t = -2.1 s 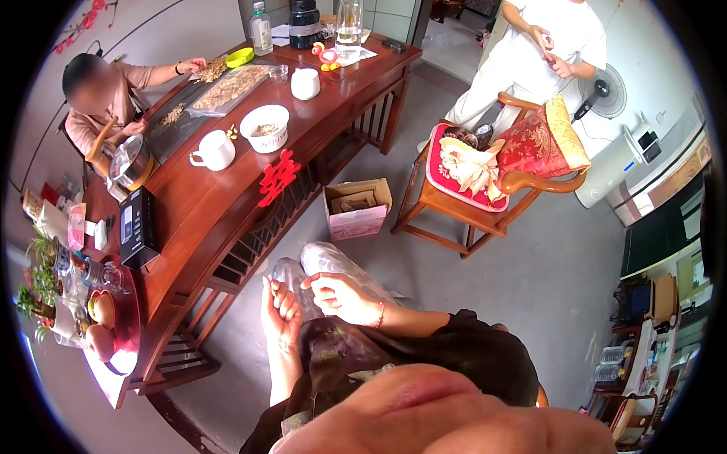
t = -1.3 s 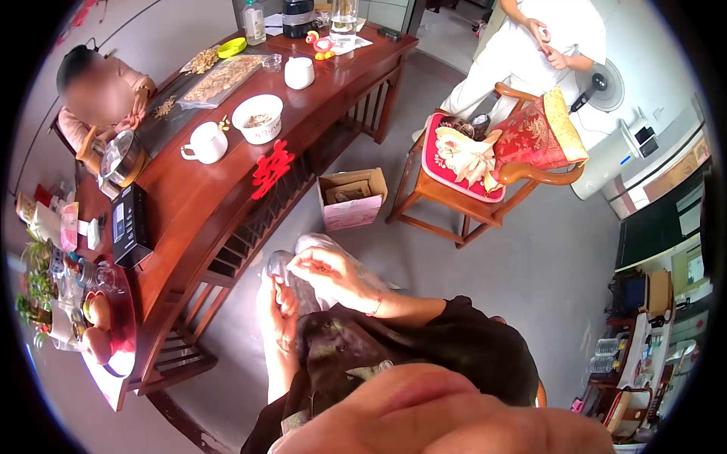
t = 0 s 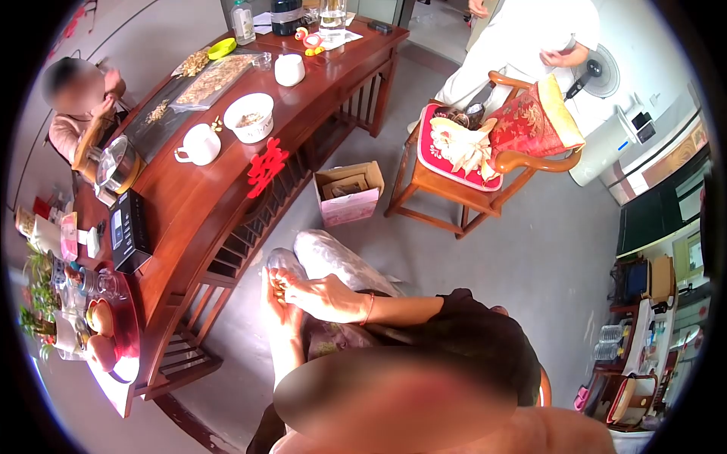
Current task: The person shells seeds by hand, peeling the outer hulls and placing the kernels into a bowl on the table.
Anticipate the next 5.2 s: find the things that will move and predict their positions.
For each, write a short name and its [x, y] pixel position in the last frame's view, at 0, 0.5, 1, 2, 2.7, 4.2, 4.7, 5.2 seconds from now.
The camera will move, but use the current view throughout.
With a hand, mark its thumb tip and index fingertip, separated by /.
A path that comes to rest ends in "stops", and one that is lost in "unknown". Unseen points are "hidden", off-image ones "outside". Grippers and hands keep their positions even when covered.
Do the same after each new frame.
left hand: [263, 270]/[272, 277] [265, 274]/[279, 279] [270, 272]/[286, 281] [281, 276]/[285, 270] [286, 280]/[283, 265] [284, 282]/[285, 283] stops
right hand: [296, 300]/[286, 289] [297, 275]/[293, 274] [299, 271]/[295, 271] [298, 272]/[290, 275] [298, 273]/[292, 276] [296, 281]/[298, 282] stops

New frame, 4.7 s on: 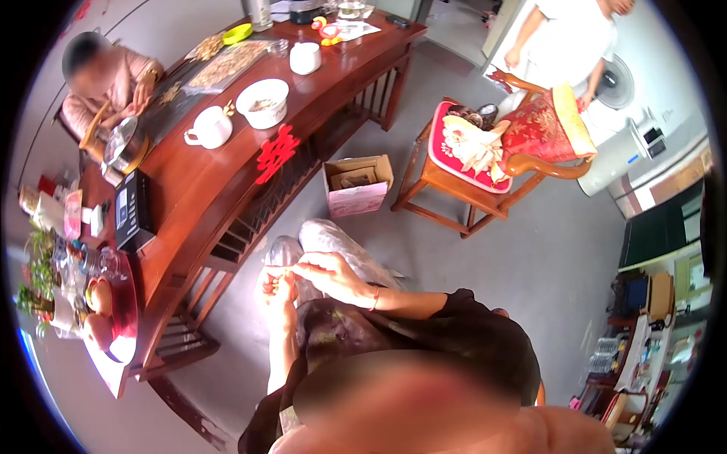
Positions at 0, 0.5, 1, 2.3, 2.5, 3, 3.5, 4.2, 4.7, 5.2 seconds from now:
handful of unshelled seeds: [276, 283] [274, 285] [272, 283] [261, 275] [263, 273] [266, 274] [265, 277] hidden hidden hidden
handful of peeled seed hulls: hidden hidden hidden hidden hidden hidden hidden [305, 256] [304, 250] [308, 235]
left hand: [288, 271]/[289, 274] [289, 274]/[290, 271] [287, 274]/[287, 272] [276, 257]/[279, 257] [277, 257]/[279, 258] [277, 257]/[276, 260] [275, 260]/[276, 264] [259, 251]/[265, 253] [263, 252]/[269, 261] [265, 255]/[271, 257]
right hand: [299, 268]/[299, 273] [300, 271]/[302, 276] [298, 272]/[300, 280] [290, 252]/[290, 254] [289, 252]/[288, 259] [288, 253]/[286, 262] [284, 253]/[285, 260] [300, 234]/[301, 247] [300, 229]/[299, 241] [306, 214]/[297, 220]

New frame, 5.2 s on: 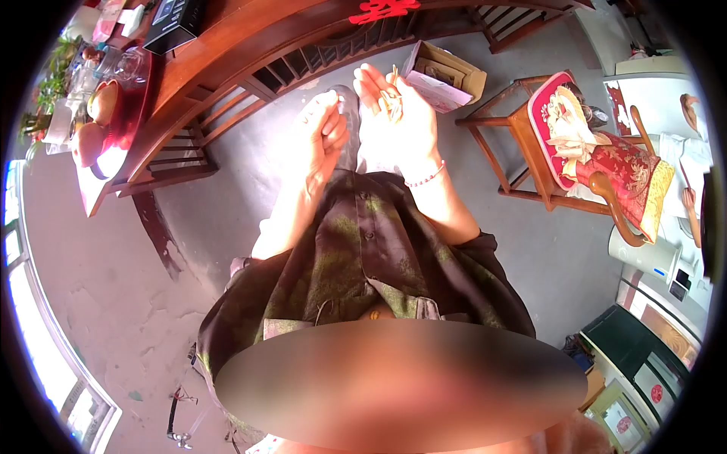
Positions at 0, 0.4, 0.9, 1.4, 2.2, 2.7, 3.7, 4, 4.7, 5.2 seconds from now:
handful of unshelled seeds: hidden hidden [346, 102] [354, 103] [366, 106] [363, 100] hidden hidden hidden hidden
handful of peeled seed hulls: [392, 103] [394, 102] [394, 108] [398, 119] [383, 125] [379, 116] [398, 112] [407, 104] [405, 94] [405, 86]
left hand: [329, 99]/[335, 105] [335, 99]/[332, 115] [372, 89]/[370, 88] [389, 109]/[387, 99] [387, 108]/[379, 100] [375, 105]/[370, 98] [344, 34]/[356, 33] [358, 1]/[369, 1] outside [387, 36]/[388, 39]
right hand: [402, 79]/[390, 80] [405, 82]/[392, 81] [413, 85]/[401, 90] [415, 93]/[404, 98] [397, 93]/[387, 94] [394, 91]/[384, 96] [407, 84]/[401, 92] [415, 76]/[409, 83] [421, 76]/[414, 82] [411, 63]/[405, 73]

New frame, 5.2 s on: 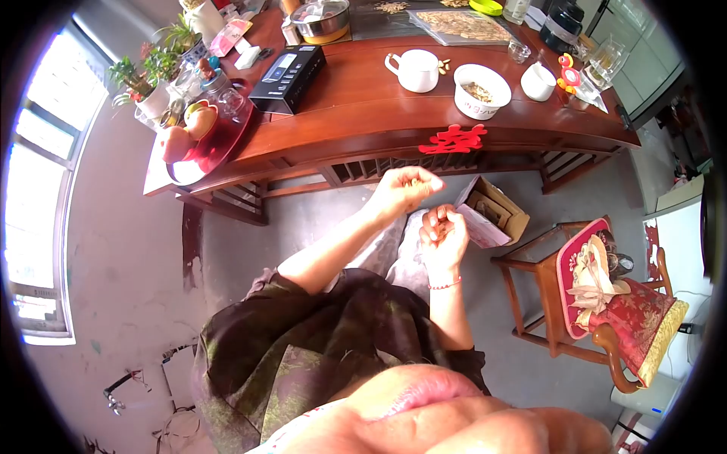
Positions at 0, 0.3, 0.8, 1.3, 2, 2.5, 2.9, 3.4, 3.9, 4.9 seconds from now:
handful of unshelled seeds: hidden [393, 212] [384, 229] [384, 229] [371, 232] [362, 226] [355, 221] [363, 221] [366, 232] hidden
handful of peeled seed hulls: [441, 229] [424, 229] [415, 236] [407, 236] [406, 234] [401, 241] [391, 248] hidden hidden hidden
left hand: [438, 185]/[439, 186] [418, 216]/[419, 214] [404, 234]/[405, 225] [401, 234]/[400, 225] [396, 230]/[398, 224] [351, 201]/[357, 216] [345, 198]/[354, 200] [356, 202]/[365, 207] [365, 207]/[373, 214] [366, 209]/[377, 222]
right hand: [452, 210]/[444, 218] [436, 209]/[426, 212] [417, 219]/[412, 201] [414, 212]/[400, 197] [409, 212]/[397, 201] [410, 213]/[396, 230] [386, 228]/[376, 223] [366, 239]/[368, 231] [377, 233]/[378, 229] [401, 225]/[398, 229]

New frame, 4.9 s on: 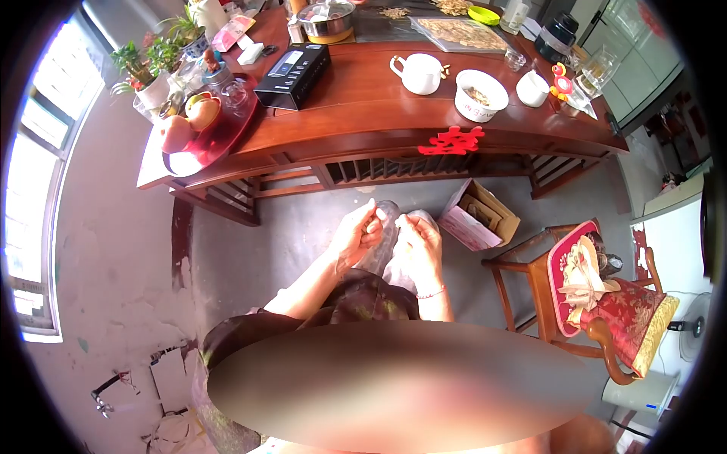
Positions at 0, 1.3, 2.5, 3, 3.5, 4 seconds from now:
left hand: [370, 203]/[382, 216] [386, 226]/[389, 225] [388, 228]/[389, 229] [387, 227]/[389, 227] [385, 230]/[387, 228] [385, 218]/[383, 218]
right hand: [405, 219]/[402, 223] [397, 231]/[393, 234] [397, 230]/[394, 238] [398, 230]/[393, 238] [398, 230]/[391, 240] [389, 228]/[393, 225]

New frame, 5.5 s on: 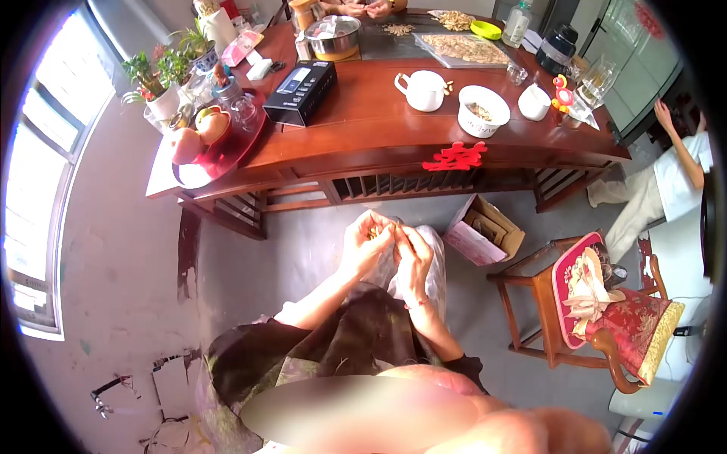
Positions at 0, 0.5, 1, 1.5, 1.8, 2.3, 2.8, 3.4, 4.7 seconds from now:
handful of unshelled seeds: [374, 233] [374, 231] [379, 235] [378, 241] [385, 248] [371, 236] [366, 232] [363, 231] hidden
handful of peeled seed hulls: hidden [399, 251] [400, 251] [401, 250] [404, 254] [403, 251] hidden hidden [417, 255]
left hand: [394, 226]/[390, 228] [390, 229]/[387, 227] [395, 229]/[391, 230] [394, 236]/[391, 235] [401, 247]/[397, 244] [393, 231]/[394, 227] [389, 232]/[388, 230] [383, 234]/[383, 233] [367, 217]/[367, 220]
right hand: [399, 231]/[393, 229] [398, 230]/[391, 233] [402, 229]/[396, 231] [410, 226]/[396, 228] [409, 228]/[396, 230] [407, 229]/[398, 234] [398, 236]/[388, 239] [393, 242]/[388, 244] [423, 241]/[416, 245]

